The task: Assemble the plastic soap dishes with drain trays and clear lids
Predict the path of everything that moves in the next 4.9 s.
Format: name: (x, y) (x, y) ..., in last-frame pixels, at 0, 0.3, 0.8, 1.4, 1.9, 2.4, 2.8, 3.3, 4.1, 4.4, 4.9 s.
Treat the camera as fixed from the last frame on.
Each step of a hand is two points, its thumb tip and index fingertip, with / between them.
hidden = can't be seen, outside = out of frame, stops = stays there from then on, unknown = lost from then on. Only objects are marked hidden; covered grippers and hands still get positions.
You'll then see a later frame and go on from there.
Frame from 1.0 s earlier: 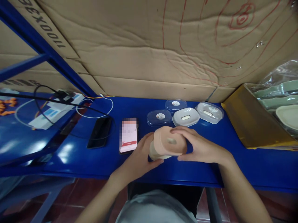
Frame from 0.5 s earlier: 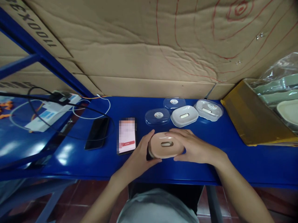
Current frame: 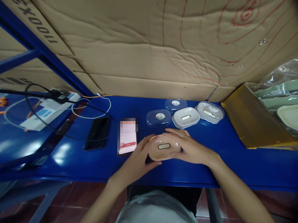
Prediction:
peach drain tray: (164, 147) (164, 158) (158, 165) (158, 157) (162, 143) (162, 141) (162, 142) stops
beige soap dish base: (163, 151) (163, 163) (157, 170) (157, 161) (162, 148) (162, 146) (161, 147) stops
clear lid with round sticker: (159, 118) (159, 118) (161, 126) (162, 138) (163, 140) (163, 139) (162, 139) stops
left hand: (158, 161)/(157, 137) (154, 172)/(160, 148) (148, 179)/(152, 155) (152, 170)/(145, 145) (155, 155)/(154, 132) (156, 153)/(154, 132) stops
right hand: (169, 154)/(162, 135) (167, 139)/(162, 126) (166, 139)/(161, 126) (172, 150)/(166, 137) (175, 150)/(165, 140) (174, 149)/(164, 140) stops

